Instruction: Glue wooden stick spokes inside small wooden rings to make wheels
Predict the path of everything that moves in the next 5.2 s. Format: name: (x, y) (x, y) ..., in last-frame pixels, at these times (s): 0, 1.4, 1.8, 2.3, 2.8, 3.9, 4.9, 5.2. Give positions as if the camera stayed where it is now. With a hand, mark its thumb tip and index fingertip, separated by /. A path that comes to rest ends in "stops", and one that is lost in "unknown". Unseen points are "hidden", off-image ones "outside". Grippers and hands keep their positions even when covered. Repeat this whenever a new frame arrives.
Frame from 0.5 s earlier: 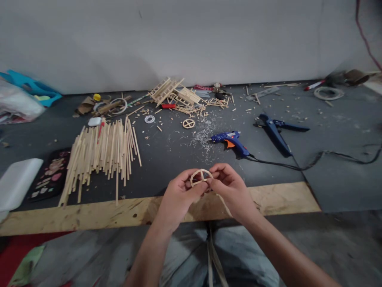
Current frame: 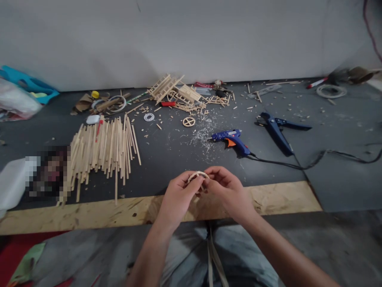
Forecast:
left hand: (203, 177)/(207, 177) (206, 183)/(206, 176) (204, 185)/(204, 178) (204, 180)/(206, 183) (203, 181)/(202, 190) (206, 183)/(207, 184) (205, 189)/(206, 180) (201, 184)/(200, 182)

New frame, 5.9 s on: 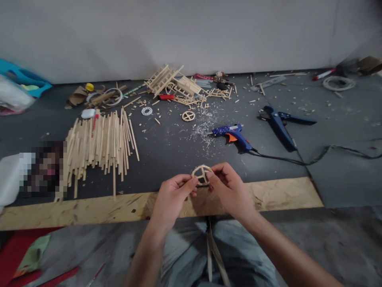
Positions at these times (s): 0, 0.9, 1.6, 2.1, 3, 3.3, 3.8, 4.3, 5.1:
wooden spoked wheel: (202, 176) (203, 173) (200, 176) (199, 177) (196, 178) (195, 177) (190, 176) (167, 161) (145, 160)
tiny wooden spoke piece: hidden hidden hidden hidden (201, 179) (200, 179) (182, 178) (165, 178) (165, 178)
left hand: (198, 178)/(199, 181) (197, 178)/(198, 179) (206, 180)/(199, 167) (205, 180)/(199, 167) (201, 179)/(197, 168) (201, 179)/(197, 168) (194, 178)/(190, 167) (170, 161)/(168, 155) (147, 159)/(145, 155)
right hand: (209, 173)/(209, 175) (209, 170)/(210, 173) (206, 175)/(207, 178) (205, 178)/(206, 180) (205, 181)/(203, 186) (204, 180)/(202, 181) (198, 179)/(192, 180) (179, 148)/(174, 149) (166, 192)/(166, 179)

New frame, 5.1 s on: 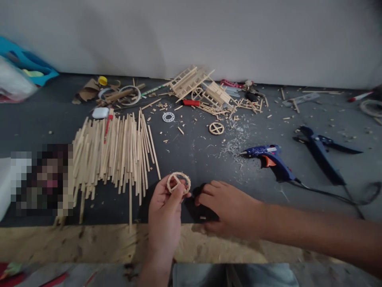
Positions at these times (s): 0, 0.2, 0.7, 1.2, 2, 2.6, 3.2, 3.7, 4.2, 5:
wooden spoked wheel: (178, 183) (180, 184) (183, 183) (188, 184) (203, 186) stops
blue cutting pliers: (322, 150) (322, 150) (322, 150) (322, 150) (322, 150) (322, 150) (322, 150) (324, 148) (324, 145) (288, 195)
short wooden stick: (181, 131) (181, 131) (181, 131) (180, 130) (203, 156) (271, 209) (263, 211) (237, 207) (246, 215) (241, 213)
tiny wooden spoke piece: (203, 218) (206, 187) (211, 131) hidden hidden hidden hidden hidden hidden hidden
left hand: (183, 184)/(178, 177) (184, 185)/(179, 178) (188, 189)/(184, 180) (195, 191)/(186, 177) (210, 194)/(206, 176) (281, 219)/(285, 217) (274, 225)/(271, 222) (252, 225)/(249, 227) (258, 235)/(259, 242) (253, 234)/(255, 235)
right hand: (203, 228)/(199, 208) (204, 218)/(204, 217) (214, 136)/(211, 137) (181, 135)/(183, 129) (210, 162)/(206, 163) (307, 229)/(294, 216) (328, 175)/(315, 169) (326, 163)/(335, 141) (328, 153)/(334, 149) (309, 217)/(289, 186)

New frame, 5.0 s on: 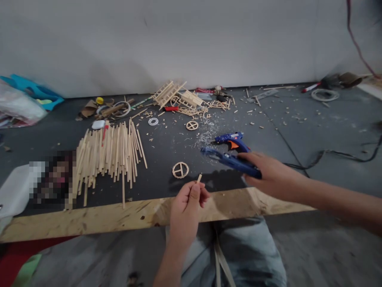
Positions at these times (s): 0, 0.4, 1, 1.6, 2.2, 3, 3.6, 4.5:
blue cutting pliers: (234, 163) (225, 185) (226, 186) (225, 185) (244, 152) (266, 120) stops
short wooden stick: (199, 179) (202, 179) (207, 179) (208, 177) (182, 163) (201, 145) (211, 135) (209, 136)
left hand: (198, 184)/(204, 188) (201, 184)/(206, 190) (206, 186)/(211, 194) (208, 183)/(213, 193) (183, 164)/(184, 166) (191, 173)/(186, 158) (186, 171)/(184, 159) (186, 172)/(185, 159)
right hand: (246, 174)/(235, 156) (244, 197)/(226, 176) (244, 198)/(228, 182) (234, 195)/(239, 201) (248, 164)/(253, 169) (249, 115)/(249, 117) (211, 133)/(206, 132) (209, 134)/(212, 134)

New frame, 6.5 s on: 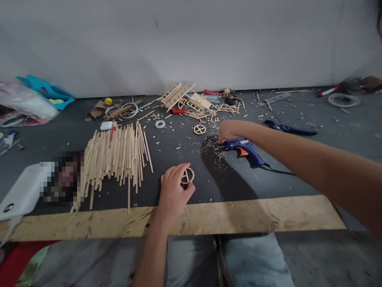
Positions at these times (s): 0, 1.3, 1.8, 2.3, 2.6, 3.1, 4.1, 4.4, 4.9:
wooden spoked wheel: (187, 175) (187, 175) (187, 175) (187, 175) (187, 174) (204, 180) stops
short wooden stick: hidden hidden hidden hidden (230, 123) (213, 178) (211, 179) stops
left hand: (187, 183)/(191, 165) (187, 182)/(191, 166) (187, 182)/(190, 166) (187, 182)/(191, 166) (188, 180)/(189, 163) (208, 185)/(201, 165) (211, 186)/(203, 169) (211, 186)/(204, 170) (209, 182)/(206, 170)

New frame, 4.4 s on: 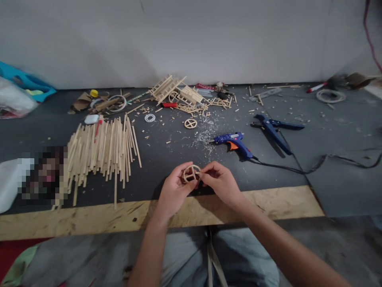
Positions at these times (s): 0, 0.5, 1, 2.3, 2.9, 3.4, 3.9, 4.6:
wooden spoked wheel: (192, 173) (192, 175) (192, 176) (191, 177) (191, 177) (197, 179) stops
short wooden stick: (198, 173) (196, 175) (196, 177) (197, 177) (196, 176) (203, 177) (202, 181) (201, 181)
right hand: (200, 176)/(202, 175) (201, 176)/(199, 177) (200, 179)/(199, 180) (200, 180)/(196, 178) (201, 178)/(197, 177) (208, 176)/(206, 177) (207, 181)/(204, 181) (207, 181)/(205, 181)

